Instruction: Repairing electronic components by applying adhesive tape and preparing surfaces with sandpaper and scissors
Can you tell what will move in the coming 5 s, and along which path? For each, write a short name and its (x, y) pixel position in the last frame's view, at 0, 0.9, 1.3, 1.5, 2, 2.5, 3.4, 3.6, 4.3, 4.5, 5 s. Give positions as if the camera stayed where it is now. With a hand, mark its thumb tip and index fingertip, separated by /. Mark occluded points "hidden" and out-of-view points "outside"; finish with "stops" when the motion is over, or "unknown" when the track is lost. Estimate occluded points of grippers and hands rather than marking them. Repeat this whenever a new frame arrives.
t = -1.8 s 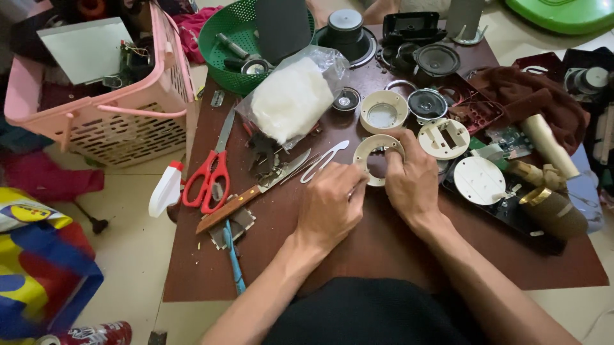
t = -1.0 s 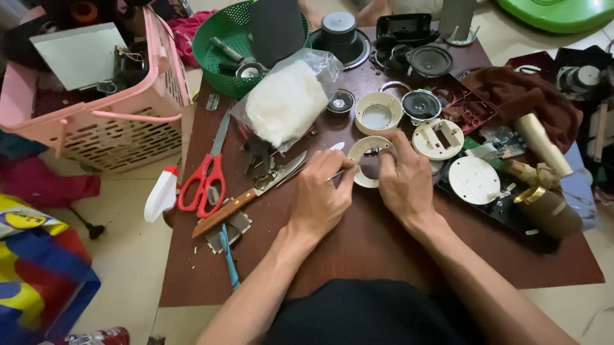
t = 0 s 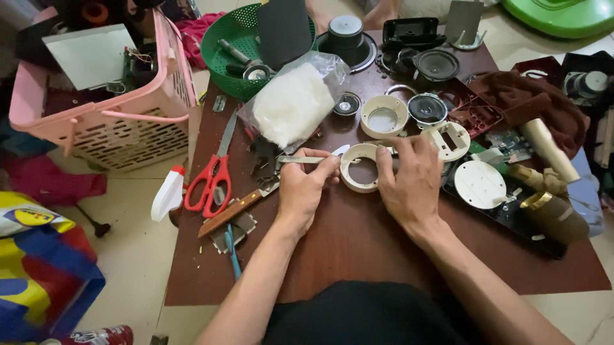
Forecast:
cream plastic ring housing: (364, 168) (363, 164) (363, 165) (363, 166) (362, 165) (370, 168) (370, 166) (369, 166) (371, 163) (372, 163) (377, 163)
flat metal tweezers: (307, 159) (314, 158) (314, 159) (314, 159) (305, 158) (332, 173) (333, 176) (331, 175) (324, 166) (325, 167) (311, 162)
left hand: (337, 160)/(332, 158) (343, 159)/(334, 155) (341, 159)/(332, 157) (341, 159)/(332, 157) (332, 161)/(327, 159) (354, 173)/(350, 171) (355, 175)/(351, 177) (352, 172)/(350, 173) (350, 168)/(344, 167) (350, 171)/(344, 171) (341, 165)/(332, 165)
right hand: (383, 145)/(387, 143) (359, 164)/(361, 160) (360, 164)/(362, 159) (360, 163)/(361, 159) (340, 192)/(383, 135) (356, 191)/(381, 135) (359, 194)/(378, 134) (359, 194)/(376, 132) (358, 187)/(378, 128) (359, 187)/(381, 129) (359, 184)/(394, 135)

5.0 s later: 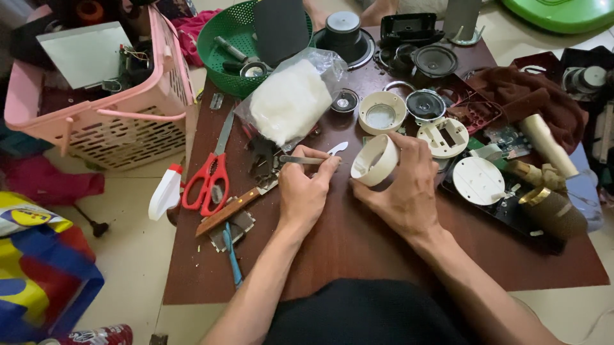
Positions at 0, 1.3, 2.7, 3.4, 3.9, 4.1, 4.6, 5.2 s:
cream plastic ring housing: (374, 160) (378, 158) (379, 155) (368, 145) stops
flat metal tweezers: (307, 160) (320, 179) (302, 178) stops
wooden-handled knife: (255, 193) (255, 193) (274, 185) (305, 196) (292, 189) (299, 199) (312, 190) (341, 165)
left hand: (337, 163)/(329, 163) (329, 167)/(336, 163) (267, 208)/(259, 170) (327, 188)/(331, 175) (316, 177)/(305, 168) (328, 178)/(326, 174) (346, 167)/(339, 170) (354, 159)/(341, 170)
right hand: (356, 181)/(391, 132) (357, 179)/(394, 128) (394, 167)/(404, 120) (375, 168)/(386, 138) (376, 167)/(391, 140) (373, 166)/(388, 141) stops

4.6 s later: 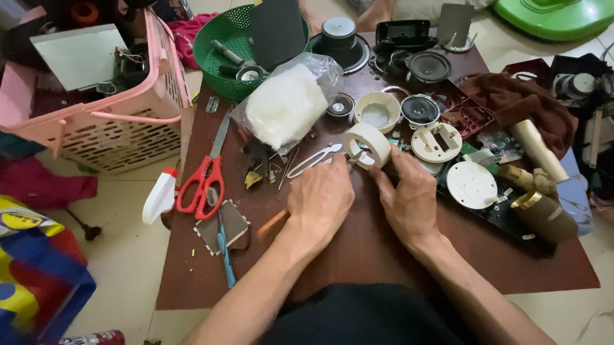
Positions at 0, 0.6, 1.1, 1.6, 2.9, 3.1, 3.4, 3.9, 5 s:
wooden-handled knife: (310, 193) (339, 168) (347, 170) (356, 167) (357, 162) (359, 164) stops
left hand: (343, 170)/(337, 173) (351, 162)/(339, 174) (354, 166)/(346, 178) (358, 167)/(350, 180) (357, 162)/(351, 177) (361, 167)/(359, 189) (360, 170)/(361, 182) (361, 162)/(358, 177) (360, 171)/(363, 181)
right hand: (367, 170)/(385, 143) (368, 169)/(383, 144) (366, 170)/(380, 145) (367, 167)/(382, 145) (367, 172)/(380, 153) stops

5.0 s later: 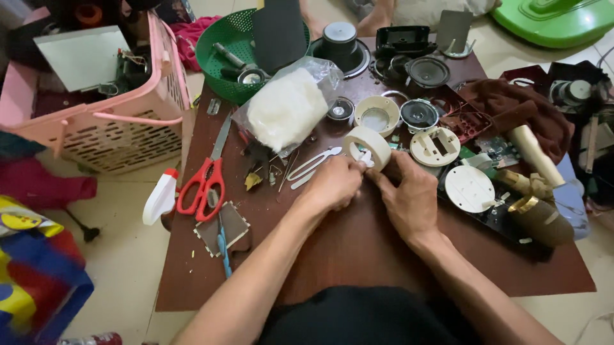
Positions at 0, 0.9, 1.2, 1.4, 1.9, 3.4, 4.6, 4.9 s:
cream plastic ring housing: (366, 149) (379, 146) (374, 148) stops
wooden-handled knife: (364, 163) (299, 181) (304, 182) (301, 182) (305, 193) (304, 182) stops
left hand: (361, 171)/(364, 181) (356, 163)/(350, 166) (353, 165)/(351, 167) (354, 162)/(348, 166) (358, 163)/(351, 166) (348, 165)/(349, 166) stops
right hand: (368, 173)/(381, 156) (387, 161)/(395, 140) (385, 167)/(393, 150) (382, 169)/(391, 150) stops

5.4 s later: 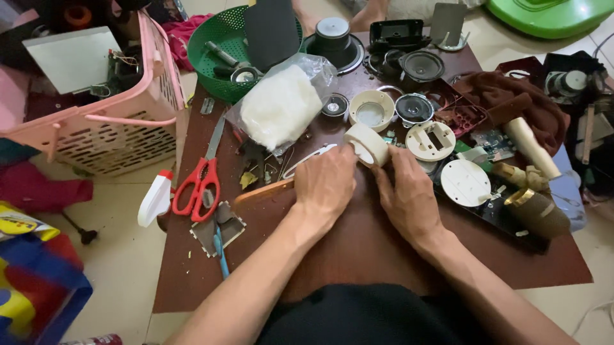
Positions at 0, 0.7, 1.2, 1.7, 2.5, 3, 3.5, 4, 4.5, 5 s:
wooden-handled knife: (297, 181) (301, 191) (307, 206) (306, 197) (311, 195) (353, 153) (351, 150) (354, 145) stops
left hand: (346, 163)/(344, 164) (351, 159)/(344, 163) (361, 162)/(357, 172) (354, 163)/(348, 168) (341, 170)/(346, 167) (349, 164)/(344, 169) (349, 161)/(345, 169) (343, 159)/(342, 155) (353, 162)/(351, 167) (342, 159)/(341, 162)

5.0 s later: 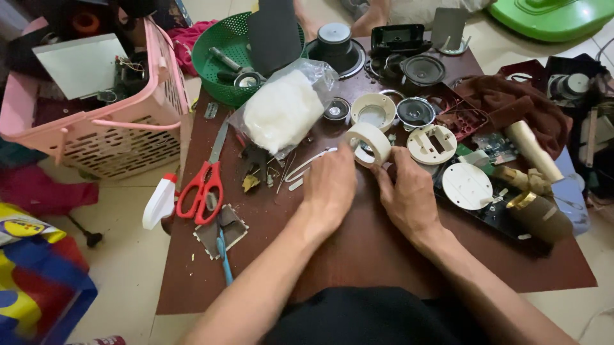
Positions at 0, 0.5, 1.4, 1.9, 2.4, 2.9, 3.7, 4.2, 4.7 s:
wooden-handled knife: (354, 148) (358, 148) (360, 155) (358, 150) (317, 242) (328, 213) (364, 162) (354, 156) (353, 162)
left hand: (344, 161)/(342, 164) (354, 164)/(351, 167) (356, 168)/(359, 179) (352, 169)/(351, 172) (359, 167)/(353, 177) (354, 174)/(360, 175) (356, 174)/(358, 180) (346, 169)/(341, 169) (350, 175)/(347, 178)

